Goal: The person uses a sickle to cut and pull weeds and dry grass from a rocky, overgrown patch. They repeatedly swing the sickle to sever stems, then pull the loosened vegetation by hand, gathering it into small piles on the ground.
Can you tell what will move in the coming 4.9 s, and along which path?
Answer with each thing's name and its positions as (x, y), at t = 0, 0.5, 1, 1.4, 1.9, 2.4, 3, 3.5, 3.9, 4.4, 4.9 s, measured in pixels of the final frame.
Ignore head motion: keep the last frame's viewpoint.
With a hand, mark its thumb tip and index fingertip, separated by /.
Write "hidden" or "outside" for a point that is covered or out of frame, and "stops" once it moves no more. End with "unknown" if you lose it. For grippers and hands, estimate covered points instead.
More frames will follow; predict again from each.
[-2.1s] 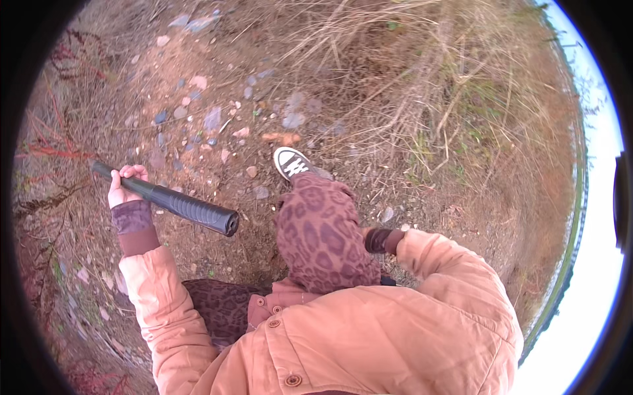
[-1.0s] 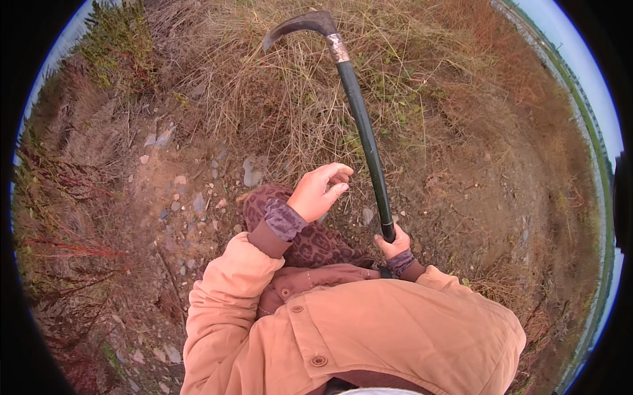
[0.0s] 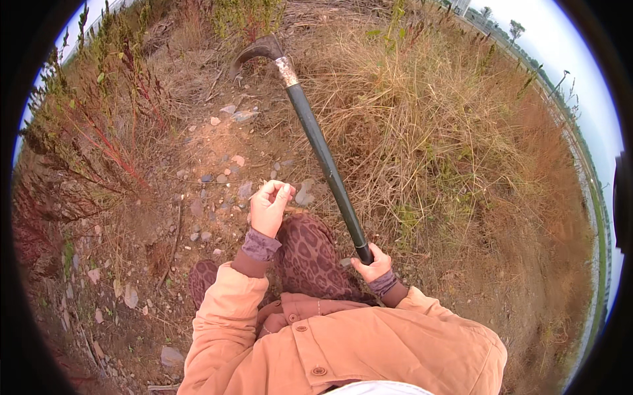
sickle with dark green handle: (316, 143) (424, 141) (365, 166) (371, 175) (393, 204) (376, 194) (380, 209) (401, 224) (374, 183) (308, 173) (217, 187)
single-stem weed with green seed head: (392, 44) (392, 44) (392, 44) (288, 104) (250, 170) (251, 193) (249, 191) (253, 192) (200, 210) (139, 320) outside
left hand: (287, 185)/(290, 189) (318, 139)/(318, 135) (323, 94)/(351, 77) (286, 106)/(290, 106) (251, 168)/(249, 166) (250, 192)/(247, 191) (248, 186)/(249, 185) (248, 187)/(252, 185) (187, 211)/(189, 206) (139, 308)/(136, 305) (215, 394)/(211, 393)
right hand: (353, 259)/(361, 252) (393, 227)/(401, 228) (371, 264)/(380, 259) (375, 276)/(384, 273) (407, 297)/(414, 293) (388, 254)/(394, 248) (383, 264)/(391, 267) (401, 289)/(407, 290) (408, 247)/(415, 234) (370, 232)/(374, 225) (323, 208)/(321, 197)

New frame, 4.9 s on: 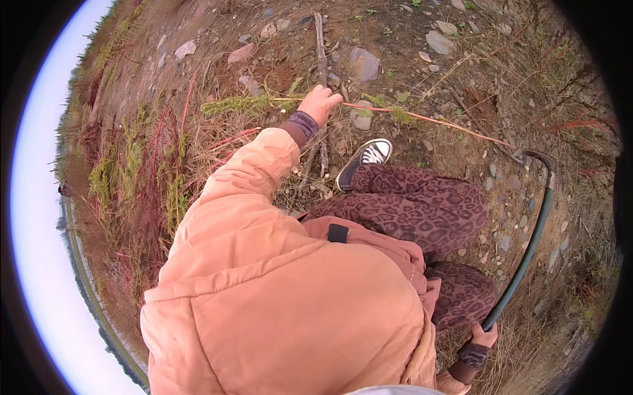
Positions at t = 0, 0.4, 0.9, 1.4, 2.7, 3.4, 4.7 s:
sickle with dark green handle: (537, 232) (530, 187) (525, 211) (550, 262) (612, 188) (569, 142) (590, 136)
single-stem weed with green seed head: (348, 105) (243, 55) (263, 96) stops
branching red-stemmed weed with green seed heads: (591, 123) (591, 123) (591, 123) (591, 123) (591, 123) hidden outside
left hand: (334, 104)/(337, 101) (201, 71)/(209, 62) (358, 73)/(383, 47) (523, 167)/(532, 163) (574, 153)/(570, 148) unknown
right hand: (477, 318)/(483, 318) (494, 292)/(501, 290) (480, 298)/(487, 298) (492, 307)/(495, 310) (584, 179)/(581, 183) (525, 159)/(535, 169) (530, 203)/(542, 208)

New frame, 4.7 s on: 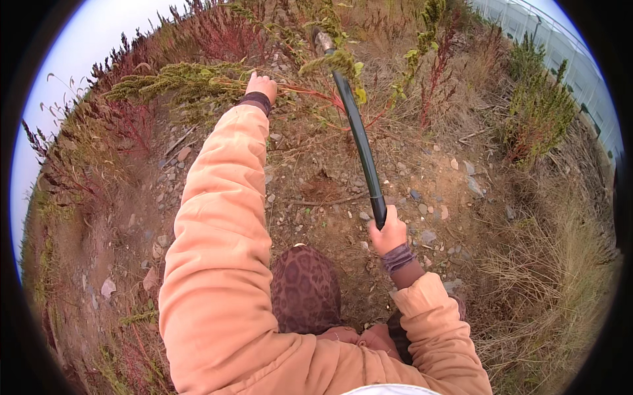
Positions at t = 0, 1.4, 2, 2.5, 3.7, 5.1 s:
sickle with dark green handle: (356, 123) (372, 179) (371, 180) (372, 178) (363, 185) (303, 191)
branching red-stemmed weed with green seed heads: (259, 85) (271, 120) (279, 125) (280, 163) (265, 166) (179, 199)
left hand: (270, 88)/(269, 87) (226, 137)/(231, 125) (236, 146)/(238, 133) (226, 197)/(234, 182) (223, 192)/(226, 182) (162, 228)/(160, 221)
right hand: (373, 219)/(384, 209) (359, 204)/(362, 208) (356, 202)/(358, 205) (353, 208)/(356, 212) (352, 220)/(355, 221) (323, 240)/(330, 236)

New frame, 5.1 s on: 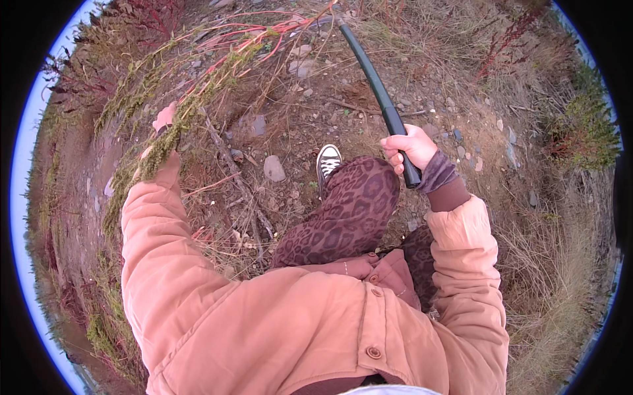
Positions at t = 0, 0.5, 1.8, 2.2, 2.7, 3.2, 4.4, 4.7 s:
sickle with dark green handle: (374, 81) (239, 40) (299, 62) (364, 47) (416, 93) (411, 114) (412, 122) (413, 123)
branching red-stemmed weed with green seed heads: (203, 79) (101, 135) (162, 144) stops
left hand: (177, 112)/(176, 105) (142, 174)/(122, 170) (308, 110)/(321, 113) (372, 69)/(378, 80) (423, 89)/(425, 97) (414, 102)/(418, 108) stops
right hand: (383, 141)/(391, 139) (258, 89)/(267, 86) (312, 124)/(318, 127) (380, 115)/(382, 127) (568, 250)/(574, 243) unknown

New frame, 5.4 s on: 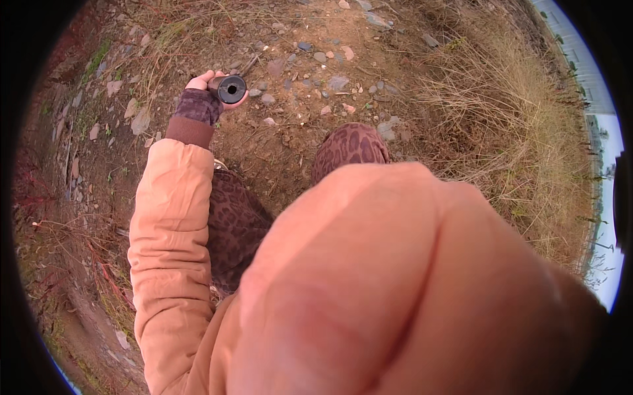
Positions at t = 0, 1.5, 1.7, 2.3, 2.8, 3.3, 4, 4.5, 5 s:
sickle with dark green handle: (224, 86) (217, 87) (215, 86) (215, 88) (217, 91) (219, 89) (176, 76) (177, 94) (149, 107)
left hand: (212, 72)/(216, 74) (200, 78)/(207, 78) (200, 81)/(208, 79) (205, 77)/(210, 76) (206, 79)/(211, 81) (211, 78)/(219, 77) (179, 61)/(185, 73) (166, 54)/(169, 70) (132, 81)/(138, 89)
right hand: outside (468, 379)/(465, 354) outside/(410, 389) outside outside unknown

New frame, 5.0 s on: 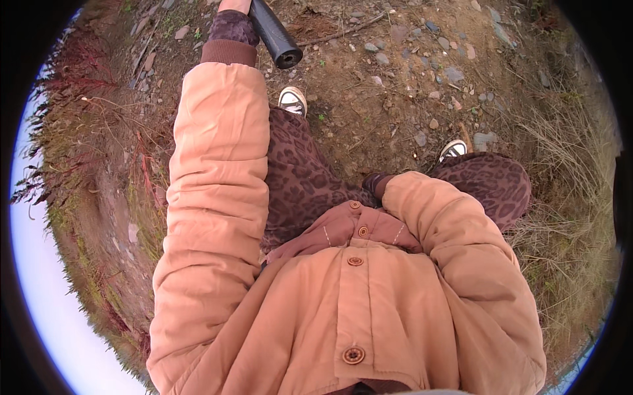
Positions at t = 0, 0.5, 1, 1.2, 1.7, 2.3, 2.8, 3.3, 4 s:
sickle with dark green handle: (261, 15) (274, 19) outside outside outside (191, 13) (177, 29) (179, 27) outside
small wooden stool: hidden hidden hidden (342, 224) (352, 192) (390, 100) (393, 100) (394, 96) (334, 54)
left hand: outside outside outside outside outside (188, 7)/(194, 11) (183, 24)/(188, 27) (188, 20)/(192, 23) outside
right hand: (363, 199)/(368, 192) (359, 199)/(366, 192) (358, 230)/(364, 228) (347, 236)/(353, 235) (341, 182)/(356, 177) (370, 91)/(377, 79) (376, 105)/(378, 81) (375, 105)/(378, 81) outside

